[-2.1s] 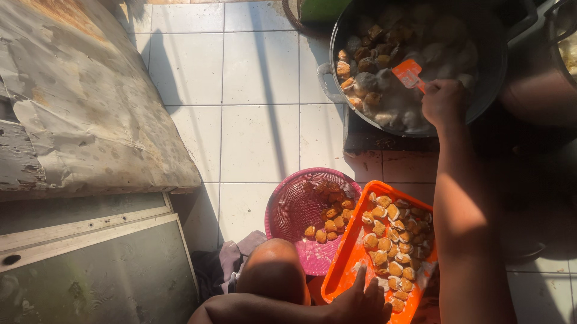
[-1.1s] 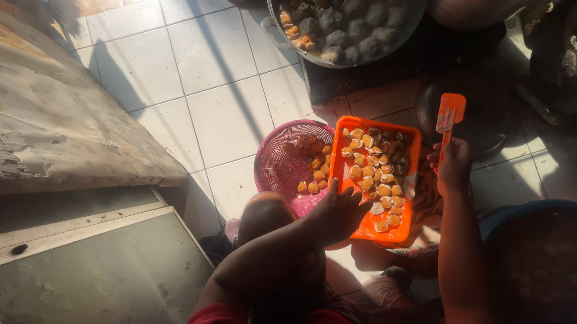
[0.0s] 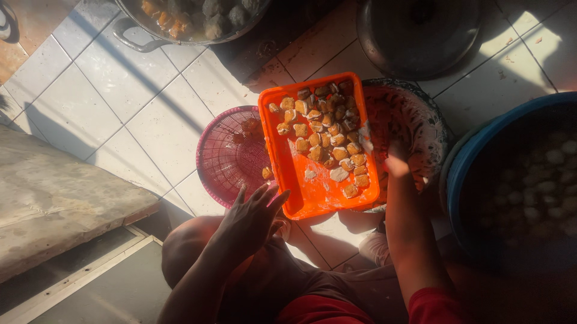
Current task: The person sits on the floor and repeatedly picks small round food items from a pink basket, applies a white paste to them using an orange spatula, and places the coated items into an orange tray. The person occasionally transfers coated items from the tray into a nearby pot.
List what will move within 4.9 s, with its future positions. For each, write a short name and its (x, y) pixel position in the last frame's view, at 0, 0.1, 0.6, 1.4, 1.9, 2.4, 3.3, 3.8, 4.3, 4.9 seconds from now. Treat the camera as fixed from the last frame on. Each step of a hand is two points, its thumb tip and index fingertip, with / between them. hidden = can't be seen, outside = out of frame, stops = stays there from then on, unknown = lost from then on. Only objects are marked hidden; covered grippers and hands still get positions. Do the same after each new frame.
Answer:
orange spatula: (389, 155) (392, 151) (405, 124) (408, 167) (440, 183) (481, 187) (487, 199) (450, 204) (456, 203) (455, 206)
fried tofu piece: hidden hidden hidden hidden (228, 115) (384, 149) (421, 202) (400, 165) (414, 170) (403, 170)
left hand: (283, 225)/(286, 189) (283, 224)/(287, 189) (258, 189)/(263, 162) (254, 133)/(239, 124) (233, 121)/(225, 123) (408, 160)/(397, 148) (431, 221)/(428, 214) (409, 183)/(405, 180) (415, 213)/(424, 180) (416, 210)/(409, 185)
right hand: (385, 134)/(383, 131) (386, 129)/(385, 126) (411, 134)/(406, 127) (408, 181)/(405, 192) (434, 202)/(434, 206) (450, 215)/(453, 212) (451, 230)/(455, 218) (463, 221)/(440, 234) (460, 226)/(452, 214) (465, 230)/(475, 213)

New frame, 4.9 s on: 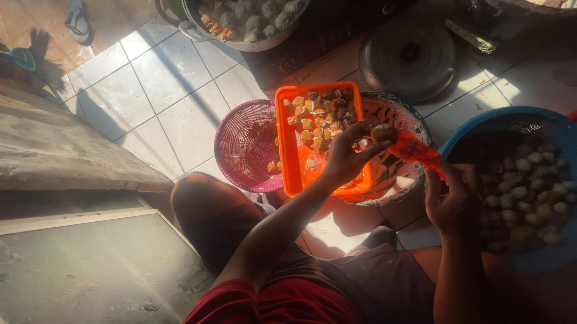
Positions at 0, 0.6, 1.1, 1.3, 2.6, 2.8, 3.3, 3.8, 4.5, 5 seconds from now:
orange spatula: (419, 153) (392, 167) (427, 158) (427, 159) (390, 136) (397, 122) (421, 146) (433, 146) (422, 153) (407, 148)
fried tofu piece: (383, 134) (375, 144) (318, 160) (300, 136) (297, 132) stops
fried tofu piece: hidden hidden hidden hidden hidden hidden (369, 155) (400, 167) (391, 137) (393, 138)
left hand: (386, 147)/(382, 129) (378, 149)/(378, 134) (320, 166)/(312, 155) (310, 145)/(299, 131) (281, 172)/(280, 170) (277, 165)/(275, 166) (370, 158)/(375, 154) (396, 175)/(398, 161) (382, 133)/(382, 136) (384, 138)/(380, 124)
right hand: (428, 170)/(436, 160) (402, 181)/(391, 178) (433, 173)/(414, 176) (432, 173)/(412, 176) (397, 130)/(392, 133) (400, 129)/(393, 132) (405, 161)/(407, 158) (412, 166)/(413, 165) (426, 158)/(406, 171) (419, 160)/(414, 163)

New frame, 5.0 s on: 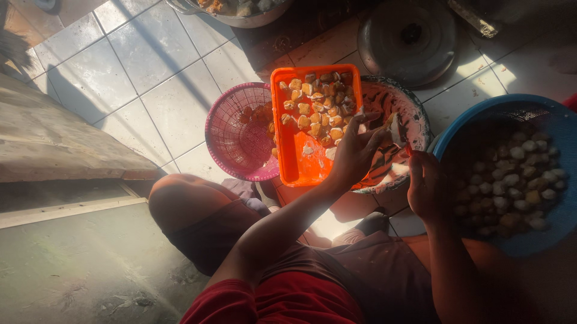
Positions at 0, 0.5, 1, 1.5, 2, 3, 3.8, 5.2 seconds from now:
orange spatula: (404, 144) (415, 150) (382, 158) (415, 152) (417, 146) hidden (428, 126) (428, 153)
fried tofu piece: (389, 131) (383, 133) (364, 128) (318, 160) (337, 167) stops
fried tofu piece: hidden hidden hidden hidden hidden hidden (279, 95) (398, 132)
left hand: (381, 135)/(376, 118) (383, 149)/(375, 116) (369, 137)/(367, 118) (320, 167)/(321, 149) (269, 119)/(265, 113) (266, 128)/(256, 136) (280, 103)/(275, 91) (399, 136)/(396, 128)
right hand: (416, 157)/(410, 159) (414, 161)/(420, 152) (398, 169)/(384, 178) (425, 160)/(400, 173) (414, 157)/(409, 151) (388, 113)/(382, 110) (419, 144)/(418, 149) (430, 166)/(419, 182)

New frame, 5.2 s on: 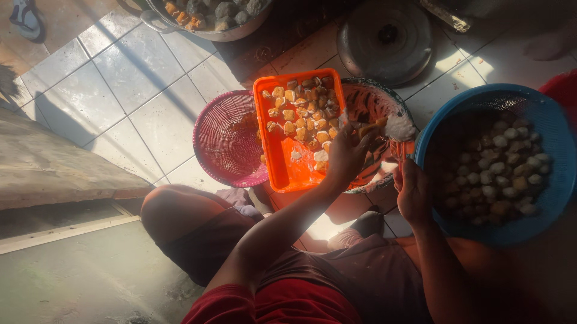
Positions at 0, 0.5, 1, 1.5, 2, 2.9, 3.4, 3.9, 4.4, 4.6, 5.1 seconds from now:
orange spatula: (403, 147) (411, 152) (415, 152) (412, 142) (380, 153) (380, 107) (415, 138) (419, 139) (396, 144) (410, 147) (403, 149)
fried tofu piece: (373, 129) (383, 137) (290, 129) hidden hidden hidden hidden hidden hidden hidden hidden
fried tofu piece: hidden hidden hidden hidden hidden hidden (368, 146) (379, 154) (383, 134) (386, 142) (365, 131)
left hand: (374, 132)/(372, 125) (382, 153)/(379, 123) (301, 125)/(292, 117) (244, 131)/(232, 124) (279, 155)/(273, 145) (250, 153)/(245, 153) (375, 149)/(370, 145) (377, 149)/(380, 150) (376, 144)/(364, 116) (378, 159)/(371, 116) (373, 140)/(369, 117)
right hand: (405, 159)/(397, 175) (410, 164)/(415, 152) (417, 162)/(402, 169) (412, 152)/(401, 149) (378, 140)/(377, 140) (386, 111)/(377, 114) (394, 166)/(402, 157) (400, 163)/(400, 161) (402, 163)/(399, 157) (412, 161)/(411, 156) (408, 164)/(414, 156)

